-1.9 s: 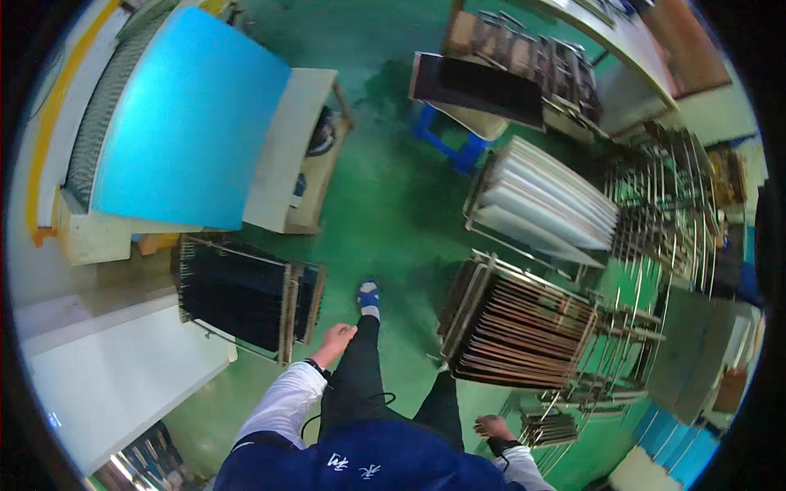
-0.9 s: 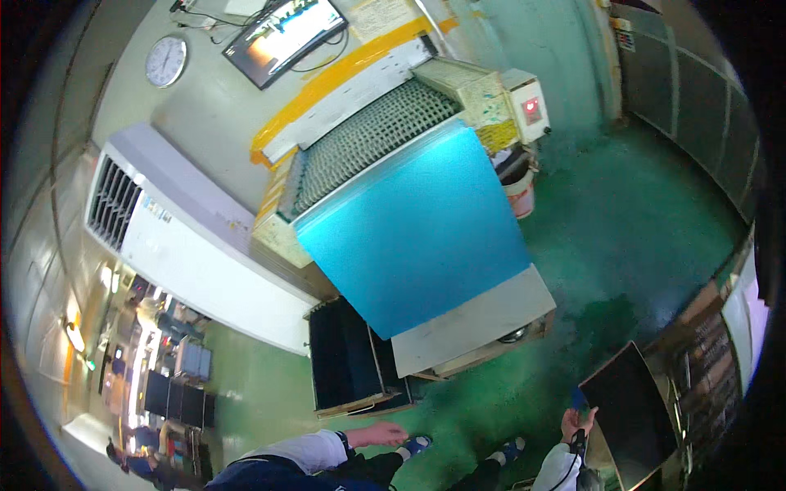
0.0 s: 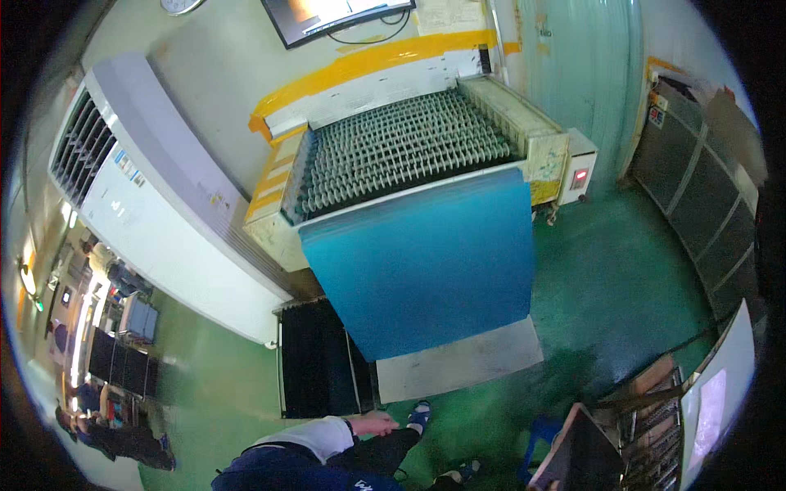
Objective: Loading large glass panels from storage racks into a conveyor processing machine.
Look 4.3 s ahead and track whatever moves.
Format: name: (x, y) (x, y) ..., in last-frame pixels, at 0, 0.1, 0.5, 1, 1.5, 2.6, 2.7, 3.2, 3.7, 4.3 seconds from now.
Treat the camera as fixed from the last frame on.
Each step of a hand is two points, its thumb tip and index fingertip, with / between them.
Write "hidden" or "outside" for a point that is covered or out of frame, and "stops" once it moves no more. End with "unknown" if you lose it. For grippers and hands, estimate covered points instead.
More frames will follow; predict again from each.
narrow black copper-edged panel: (580, 457) (568, 452) (499, 278) (398, 173) (394, 135) (371, 150) (380, 147) (392, 138) (395, 132) (400, 120)
left hand: (399, 427)/(393, 432) (406, 407)/(401, 411) (364, 372)/(366, 380) (332, 396)/(335, 402) (365, 425)/(368, 431) (378, 419)/(382, 425) (371, 408)/(375, 413) (365, 392)/(369, 396) (361, 402)/(364, 408) (378, 409)/(381, 412)
right hand: (552, 471)/(547, 469) (527, 477)/(526, 472) (473, 386)/(483, 364) (418, 201)/(413, 197) (367, 168)/(366, 174) (398, 163)/(395, 168) (412, 155)/(411, 158) (398, 173)/(400, 153) (392, 161)/(396, 143) (433, 155)/(432, 161)

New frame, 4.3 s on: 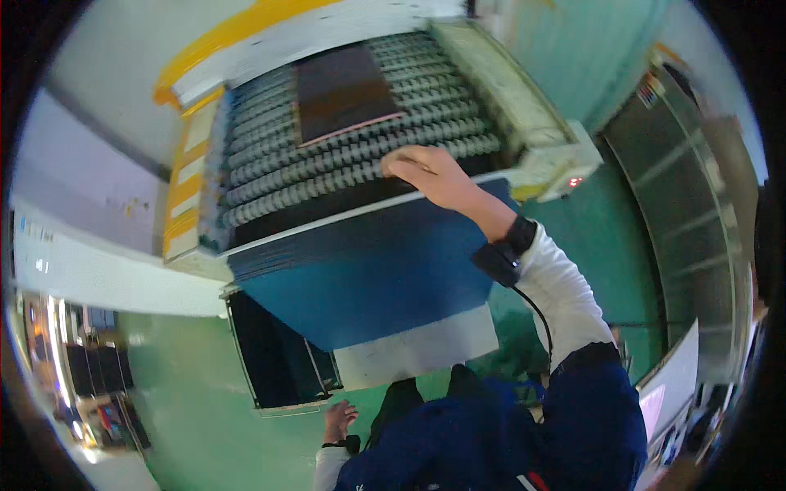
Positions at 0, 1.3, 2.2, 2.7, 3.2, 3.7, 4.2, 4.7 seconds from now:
left hand: (344, 402)/(348, 403) (362, 420)/(364, 421) (357, 418)/(358, 419) (365, 424)/(362, 422) (374, 425)/(368, 421) (374, 422)/(369, 419) (370, 422)/(367, 419) (376, 421)/(370, 418)
right hand: (397, 169)/(394, 170) (549, 195)/(552, 193) stops

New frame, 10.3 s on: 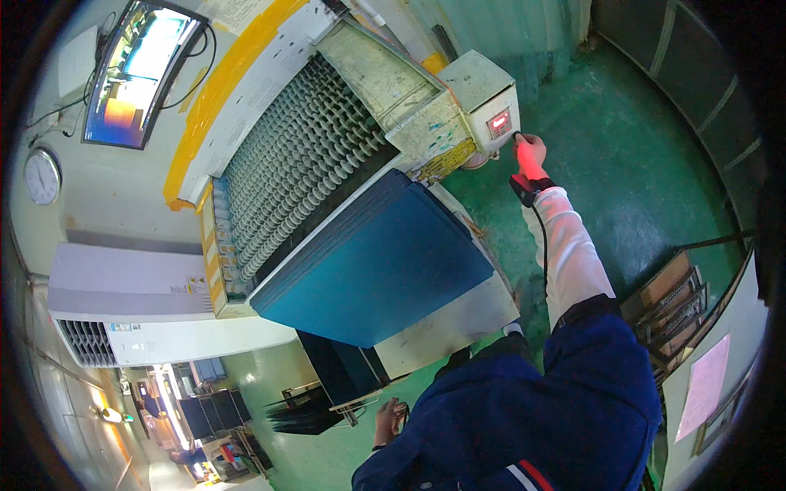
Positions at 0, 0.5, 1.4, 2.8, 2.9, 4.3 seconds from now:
left hand: (398, 401)/(397, 398) (393, 398)/(397, 399) (393, 396)/(399, 397) (422, 426)/(430, 426) (422, 428)/(430, 428) (463, 483)/(468, 476)
right hand: (516, 133)/(518, 136) (517, 133)/(520, 136) (518, 132)/(521, 135) (500, 269)/(505, 270) (494, 271)/(499, 272) (398, 489)/(397, 487)

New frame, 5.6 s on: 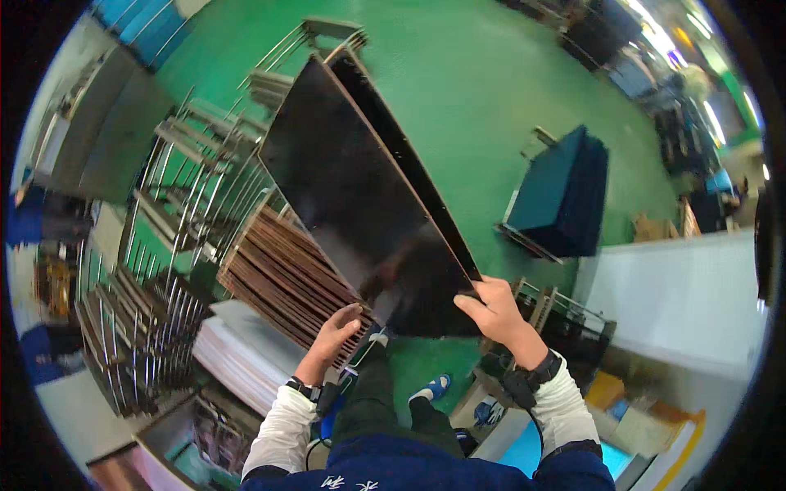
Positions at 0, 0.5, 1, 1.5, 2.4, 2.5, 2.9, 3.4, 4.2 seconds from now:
large black copper-edged panel: (362, 211) (625, 410) outside outside outside outside outside outside hidden
large black copper-edged panel: (399, 153) (621, 399) outside (630, 485) (629, 485) (629, 485) (630, 487) (629, 488) hidden
left hand: (358, 324)/(359, 311) (541, 430)/(539, 418) outside (625, 478)/(620, 479) unknown
right hand: (462, 300)/(463, 294) (586, 472)/(584, 468) outside outside outside outside outside outside (459, 346)/(459, 342)

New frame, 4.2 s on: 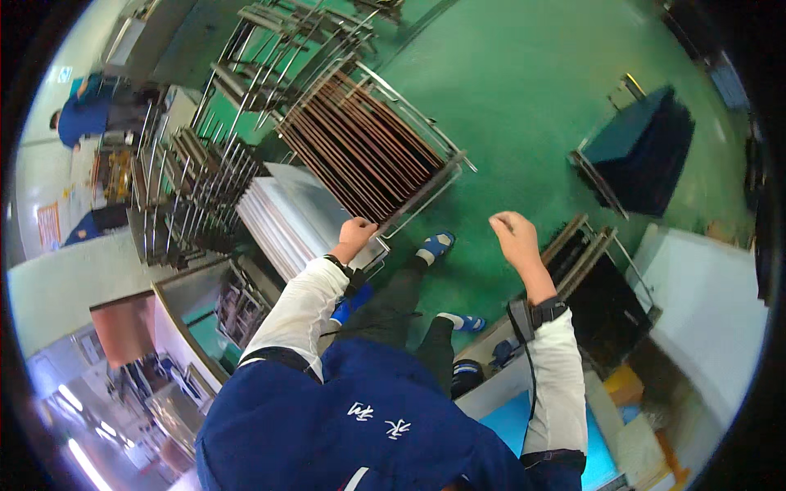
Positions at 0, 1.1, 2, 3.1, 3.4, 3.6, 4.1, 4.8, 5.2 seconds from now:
large black copper-edged panel: hidden hidden hidden (364, 95) (384, 60) (499, 103) (616, 409) outside outside
large black copper-edged panel: hidden hidden hidden (368, 93) (391, 57) (511, 100) (622, 439) outside outside
left hand: (375, 228)/(370, 229) (352, 204)/(350, 214) (349, 202)/(350, 214) (349, 203)/(351, 211) (340, 206)/(335, 220) (387, 215)/(389, 223) (513, 374)/(512, 359) (569, 477)/(570, 471) (595, 487)/(600, 480)
right hand: (495, 222)/(497, 221) (421, 142)/(429, 144) (413, 141)/(424, 142) (410, 135)/(414, 136) (454, 160)/(464, 165) (522, 247)/(530, 253) (539, 478)/(533, 475) outside outside

